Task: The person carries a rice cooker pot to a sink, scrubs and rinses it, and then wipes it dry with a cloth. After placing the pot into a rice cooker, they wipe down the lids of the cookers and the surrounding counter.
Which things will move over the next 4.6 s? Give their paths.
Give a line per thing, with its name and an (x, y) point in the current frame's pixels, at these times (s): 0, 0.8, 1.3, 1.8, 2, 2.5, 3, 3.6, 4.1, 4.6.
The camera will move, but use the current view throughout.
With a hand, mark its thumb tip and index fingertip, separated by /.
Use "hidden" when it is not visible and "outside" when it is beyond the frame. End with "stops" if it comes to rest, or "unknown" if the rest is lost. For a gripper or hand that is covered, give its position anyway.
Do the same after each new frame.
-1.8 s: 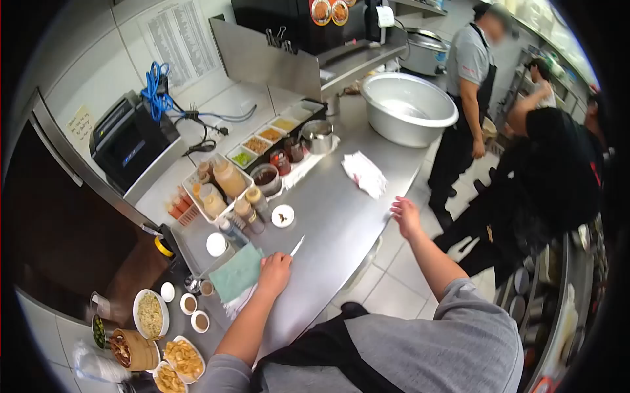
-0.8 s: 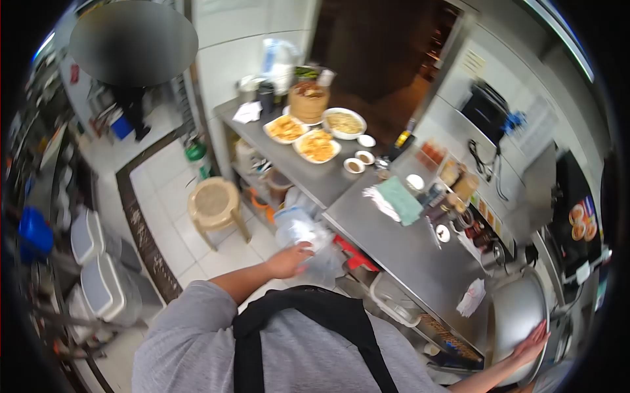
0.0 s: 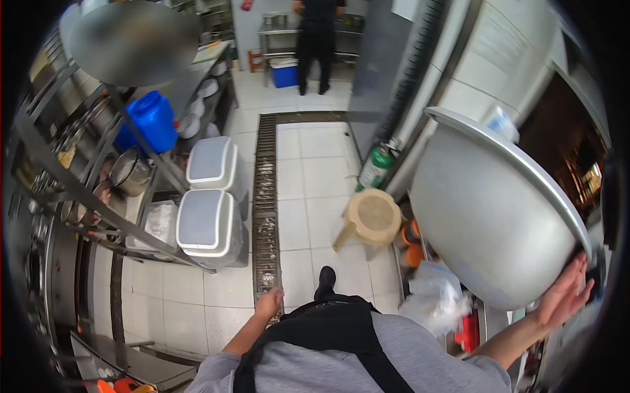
large silver rice cooker pot: (497, 211) (305, 66) (304, 36) (274, 18) (262, 16) (249, 3) (230, 0) (214, 9) (203, 11) (200, 12)
left hand: (282, 295)/(280, 292) (246, 234)/(239, 234) (244, 74)/(243, 73) (248, 79)/(247, 83) (237, 42)/(238, 46) (229, 12)/(232, 13) (214, 14)/(213, 17) (207, 16)/(205, 20) (195, 22)/(193, 26) (193, 20)/(191, 22)
right hand: (584, 288)/(585, 255) (337, 38)/(328, 38) (323, 19)/(320, 19) (285, 5)/(283, 9) (275, 2)/(272, 5) (272, 1)/(263, 2) (243, 6)/(240, 8) (228, 12)/(226, 14) (213, 16)/(211, 18) (213, 15)/(212, 17)

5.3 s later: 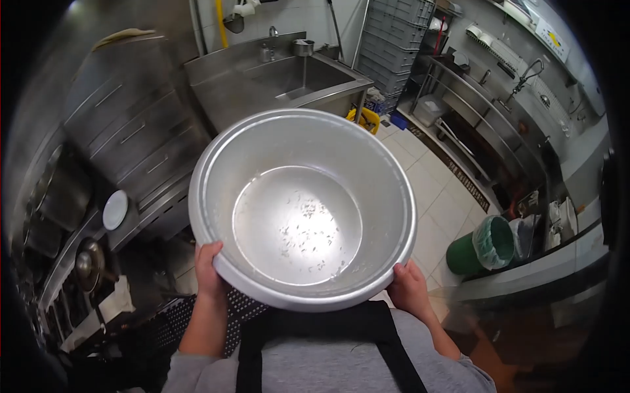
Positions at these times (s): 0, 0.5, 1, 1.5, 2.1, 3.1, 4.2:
large silver rice cooker pot: (302, 210) (320, 94) (270, 65) (262, 57) (255, 80) (264, 73) (272, 65)
gray-green scrubbing sponge: hidden (302, 42) (302, 42) (302, 42) (302, 42) (301, 39) (266, 70)
left hand: (212, 242)/(223, 226) (268, 107)/(269, 104) (233, 85)/(232, 86) (241, 74)/(224, 76) (233, 77)/(219, 74) (235, 68)/(224, 60) (236, 67)/(227, 60)
right hand: (399, 266)/(386, 256) (384, 122)/(376, 120) (308, 64)/(304, 68) (297, 59)/(295, 63) (275, 53)/(272, 51) (300, 39)/(302, 38) (263, 74)/(258, 72)

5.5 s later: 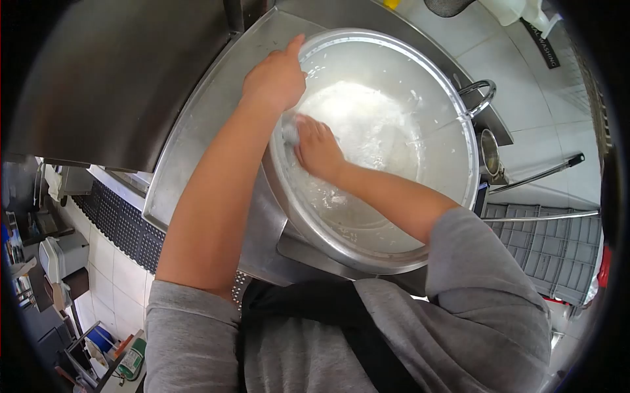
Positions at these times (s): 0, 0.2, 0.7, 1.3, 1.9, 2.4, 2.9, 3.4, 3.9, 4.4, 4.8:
large silver rice cooker pot: (369, 152) (371, 150) (364, 158) (362, 153) (367, 153) (366, 152) (379, 151) (378, 151) (376, 146) (345, 187) (286, 207)
gray-green scrubbing sponge: (293, 134) (318, 164) (381, 243) (437, 182) (319, 200) (344, 164) (363, 121) stops
left hand: (297, 72)/(298, 39) (309, 59)/(292, 36) (302, 65)/(298, 37) (301, 62)/(299, 36) (303, 61)/(298, 37) (305, 60)/(301, 34) (307, 59)/(308, 31) (313, 59)/(313, 30) (307, 60)/(304, 28) (276, 73)/(280, 43) (196, 102)/(196, 70)
right hand: (295, 145)/(296, 120) (312, 66)/(314, 67) (387, 250)/(371, 229) (445, 187)/(434, 174) (306, 210)/(312, 201) (339, 170)/(341, 145) (437, 115)/(428, 114) (440, 115)/(444, 118) (474, 118)/(457, 113) (437, 231)/(442, 210) (315, 237)/(323, 206)

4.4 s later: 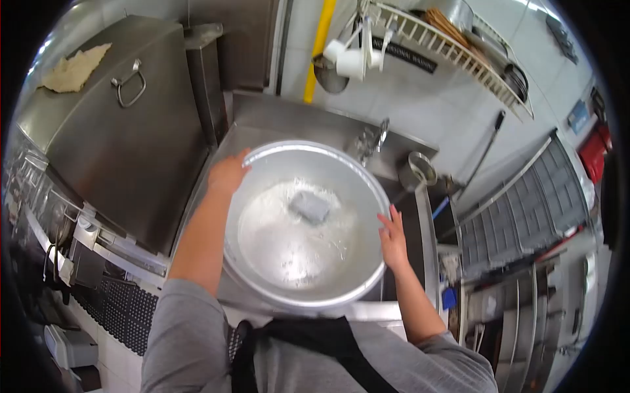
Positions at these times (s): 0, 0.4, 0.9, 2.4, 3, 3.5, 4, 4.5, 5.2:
large silver rice cooker pot: (306, 224) (273, 248) (265, 249) stops
gray-green scrubbing sponge: (309, 206) (309, 206) (217, 264) (216, 208) (200, 277) (189, 240) (221, 201) (205, 230) (203, 282)
left hand: (248, 168)/(246, 150) (206, 191)/(202, 172) (186, 195)/(185, 182) (192, 210)/(188, 181) (185, 187)/(188, 181) (178, 182)/(188, 187) (193, 202)/(187, 183) (192, 200)/(186, 181) (190, 197)/(184, 181)
right hand: (383, 231)/(380, 216) (298, 263)/(297, 242) (209, 269)/(207, 250) (212, 204)/(221, 200) (189, 262)/(192, 251) (183, 241)/(185, 228) (220, 192)/(222, 195) (202, 219)/(210, 225) (204, 272)/(204, 269)

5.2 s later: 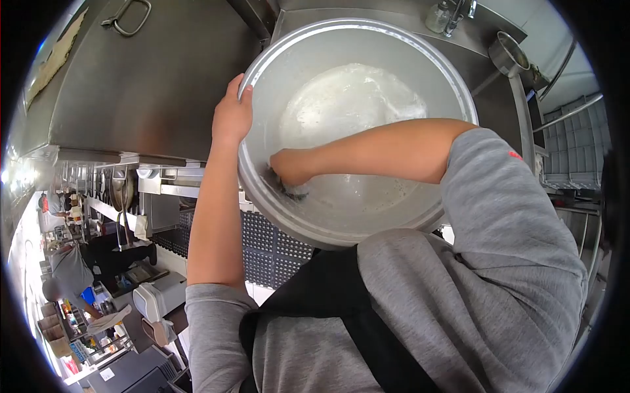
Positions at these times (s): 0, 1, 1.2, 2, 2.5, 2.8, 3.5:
large silver rice cooker pot: (357, 133) (354, 145) (353, 145) (350, 144) (351, 142) stops
gray-green scrubbing sponge: (286, 185) (327, 215) (279, 189) (294, 200) (282, 178) (338, 214) (289, 203)
right hand: (286, 175)/(286, 170) (310, 207)/(315, 202) (273, 175)/(277, 172) (280, 182)/(281, 175) (274, 167)/(275, 165) (313, 205)/(317, 200) (279, 191)/(280, 187)

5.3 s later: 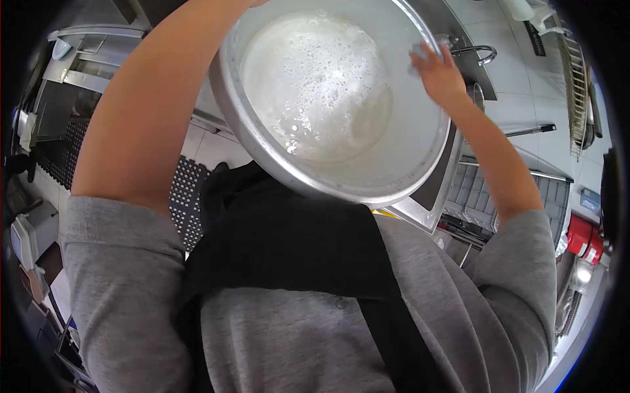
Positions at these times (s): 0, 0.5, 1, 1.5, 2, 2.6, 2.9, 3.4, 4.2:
gray-green scrubbing sponge: hidden hidden (393, 34) outside (368, 10) (374, 142) (273, 122) (290, 62) (299, 42)

